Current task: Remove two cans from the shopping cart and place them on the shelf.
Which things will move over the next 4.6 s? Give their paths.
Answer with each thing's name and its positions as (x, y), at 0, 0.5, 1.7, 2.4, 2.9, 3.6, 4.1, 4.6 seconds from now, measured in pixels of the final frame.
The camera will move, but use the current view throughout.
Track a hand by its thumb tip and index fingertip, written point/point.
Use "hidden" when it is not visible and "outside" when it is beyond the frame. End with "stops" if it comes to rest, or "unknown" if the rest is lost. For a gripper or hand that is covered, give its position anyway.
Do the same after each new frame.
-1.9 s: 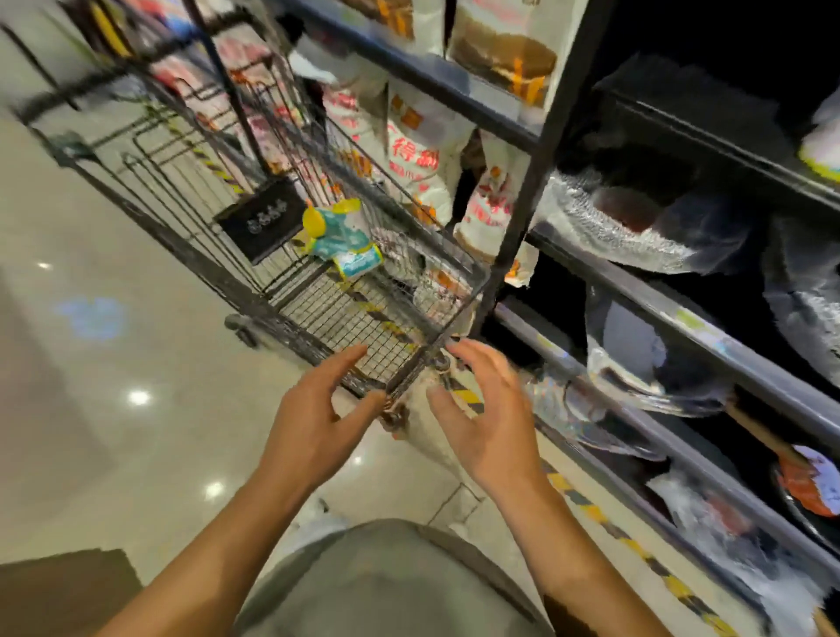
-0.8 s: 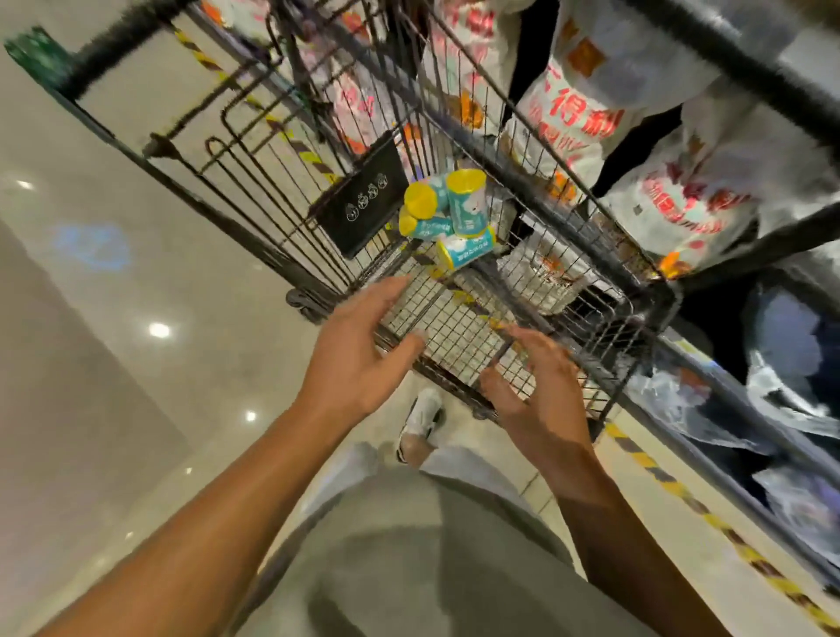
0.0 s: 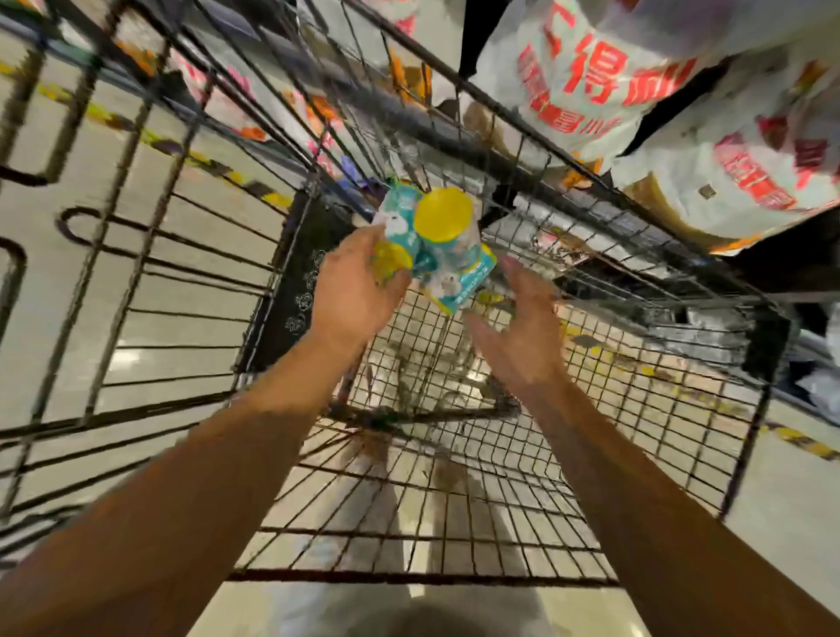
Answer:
teal and yellow garbage bag roll: (396, 229) (401, 220) (592, 548) outside outside hidden hidden hidden
teal and yellow garbage bag roll: (446, 229) (445, 225) outside outside outside hidden outside hidden
left hand: (408, 274)/(387, 240) (412, 234)/(389, 222) outside/(630, 601) outside outside outside unknown
right hand: (464, 316)/(495, 264) (427, 248)/(469, 215) outside outside outside unknown

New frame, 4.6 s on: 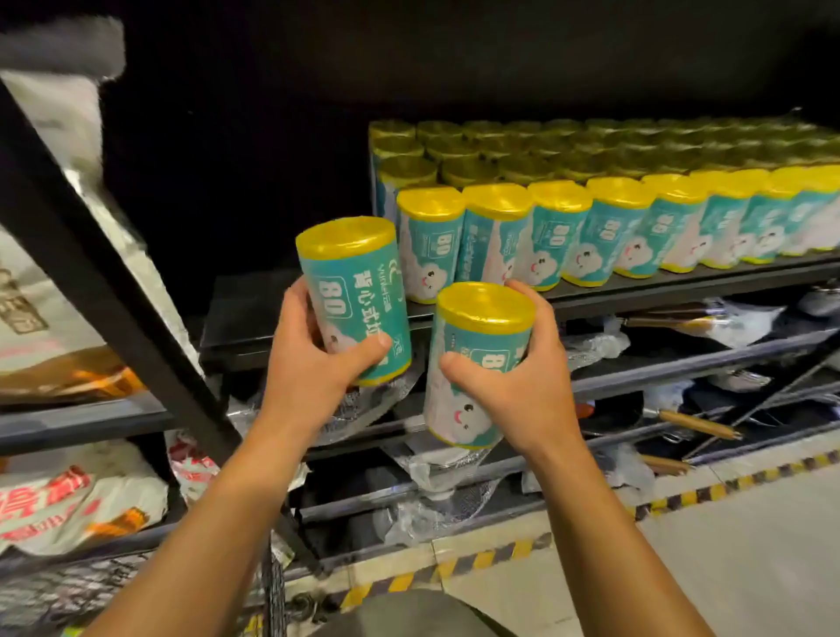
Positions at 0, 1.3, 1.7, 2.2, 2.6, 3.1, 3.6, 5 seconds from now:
teal and yellow garbage bag roll: (356, 301) (330, 204) (335, 178) (334, 173) (342, 147) stops
teal and yellow garbage bag roll: (478, 364) (407, 288) (379, 273) (398, 280) (411, 274) (333, 243) (332, 196) (357, 189)
left hand: (392, 343)/(338, 283) (341, 219)/(290, 155) (348, 187)/(300, 135) (339, 196)/(303, 169) (413, 348)/(403, 264) (359, 287)/(311, 244) (355, 231)/(311, 197) (363, 390)/(327, 359)
right hand: (438, 359)/(502, 281) (383, 314)/(437, 238) (362, 303)/(430, 227) (381, 306)/(441, 240) (393, 280)/(437, 220) (354, 342)/(374, 285) (364, 337)/(364, 314) (395, 448)/(389, 405)

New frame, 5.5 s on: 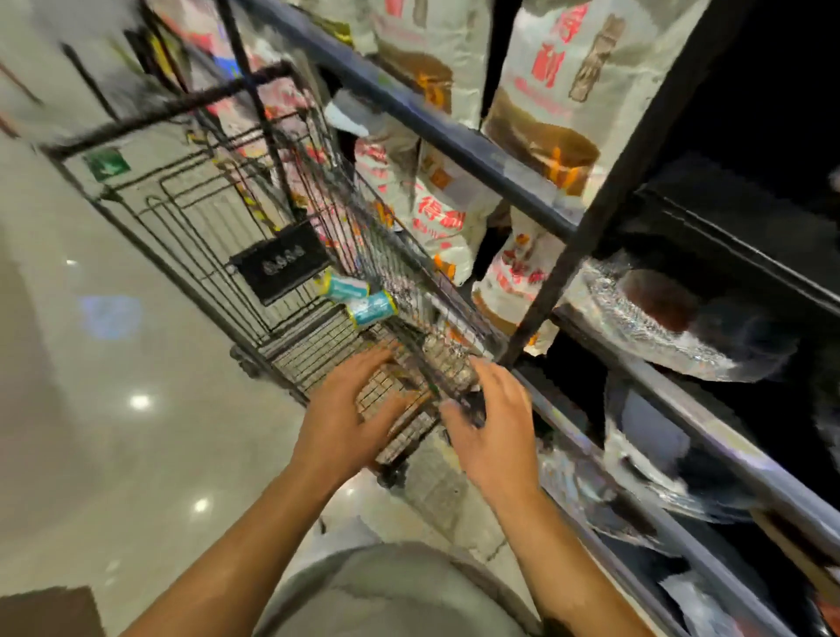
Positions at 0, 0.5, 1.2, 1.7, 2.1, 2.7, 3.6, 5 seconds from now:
teal and yellow garbage bag roll: (344, 286) (344, 286) (344, 286) (344, 286) (355, 293) (351, 290) (316, 219) (632, 524)
teal and yellow garbage bag roll: (370, 309) (370, 309) (370, 309) (370, 309) (371, 311) (369, 325) (347, 270) outside
left hand: (408, 394)/(393, 349) (175, 395)/(175, 359) (250, 262)/(253, 249) (331, 265)/(335, 261) (347, 288)/(354, 282) (342, 295)/(358, 279) (276, 236)/(333, 210) (709, 510)/(737, 466)
right hand: (445, 396)/(470, 361) (239, 390)/(270, 354) (269, 255)/(299, 250) (334, 272)/(357, 276) (359, 304)/(378, 321) (358, 310)/(372, 324) (312, 250)/(345, 261) outside

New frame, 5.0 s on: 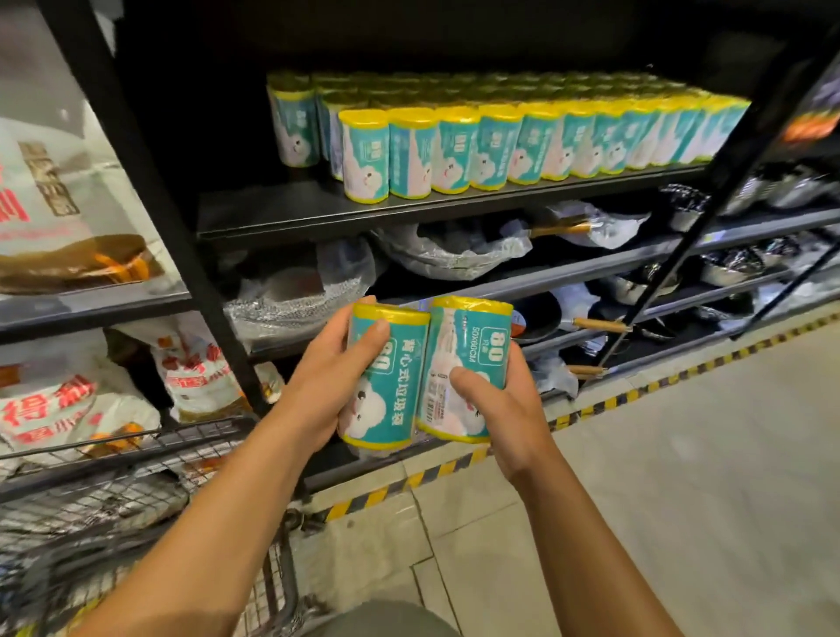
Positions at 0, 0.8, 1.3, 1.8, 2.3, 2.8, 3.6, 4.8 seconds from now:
teal and yellow garbage bag roll: (383, 376) (383, 269) (317, 189) (293, 147) (301, 141) (297, 106) stops
teal and yellow garbage bag roll: (465, 368) (439, 248) (398, 212) (384, 201) (383, 203) (342, 189) (316, 170) (307, 173)
left hand: (389, 332)/(384, 308) (398, 245)/(354, 223) (342, 170)/(298, 164) (318, 151)/(286, 136) (327, 139)/(294, 138) (339, 166)/(320, 140) (325, 158)/(279, 108) (313, 149)/(292, 111)
right hand: (453, 373)/(461, 341) (436, 251)/(438, 226) (395, 211)/(394, 186) (368, 202)/(382, 172) (363, 205)/(382, 175) (322, 200)/(342, 150) (361, 142)/(366, 109) (366, 142)/(364, 116)

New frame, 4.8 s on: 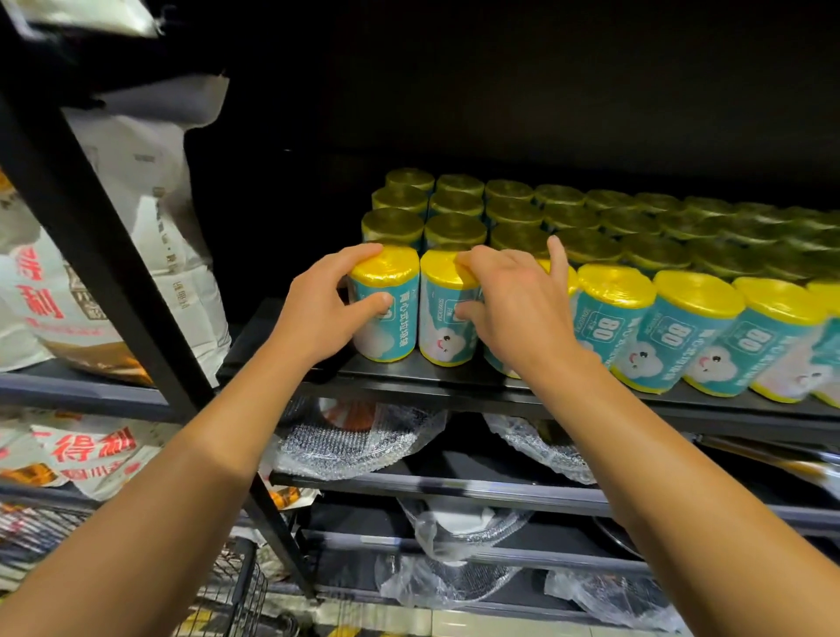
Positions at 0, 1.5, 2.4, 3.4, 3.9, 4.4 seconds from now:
teal and yellow garbage bag roll: (386, 302) (367, 291) stops
teal and yellow garbage bag roll: (448, 307) (450, 307) (434, 274) (434, 274) (434, 274) hidden
teal and yellow garbage bag roll: (606, 313) (606, 313) (596, 323) (588, 324) stops
left hand: (384, 295)/(373, 242) (457, 277)/(454, 228) (539, 330)/(536, 260) (527, 323)/(534, 252) (527, 325)/(533, 254) (518, 321)/(506, 257)
right hand: (459, 299)/(466, 264) (544, 305)/(561, 258) (596, 337)/(609, 282) (593, 333)/(603, 275) stops

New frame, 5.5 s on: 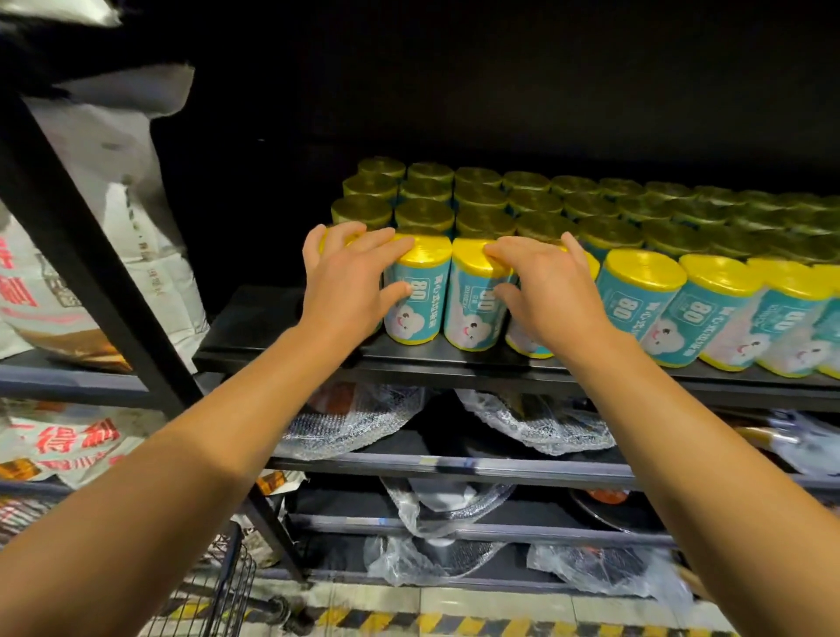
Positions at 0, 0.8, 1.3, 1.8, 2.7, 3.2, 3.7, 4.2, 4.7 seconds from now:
teal and yellow garbage bag roll: (478, 293) (452, 284) stops
teal and yellow garbage bag roll: (538, 315) (566, 302) (568, 303) (574, 303) (570, 284) stops
teal and yellow garbage bag roll: (633, 297) (619, 308) (611, 306) (610, 306) (611, 307) (610, 307) (610, 307) (612, 307) (622, 310)
left hand: (408, 287)/(404, 238) (581, 295)/(576, 243) (579, 291)/(574, 251) (579, 292)/(572, 250) (648, 306)/(642, 246) (647, 307)/(643, 244) (647, 307)/(642, 244) (645, 308)/(640, 246) (674, 300)/(659, 232)
right hand: (503, 282)/(492, 253) (649, 301)/(667, 256) (631, 307)/(639, 261) (632, 303)/(640, 260) (706, 317)/(717, 258) (701, 312)/(715, 255) (704, 307)/(708, 256) (692, 320)/(706, 259) (777, 303)/(804, 247)

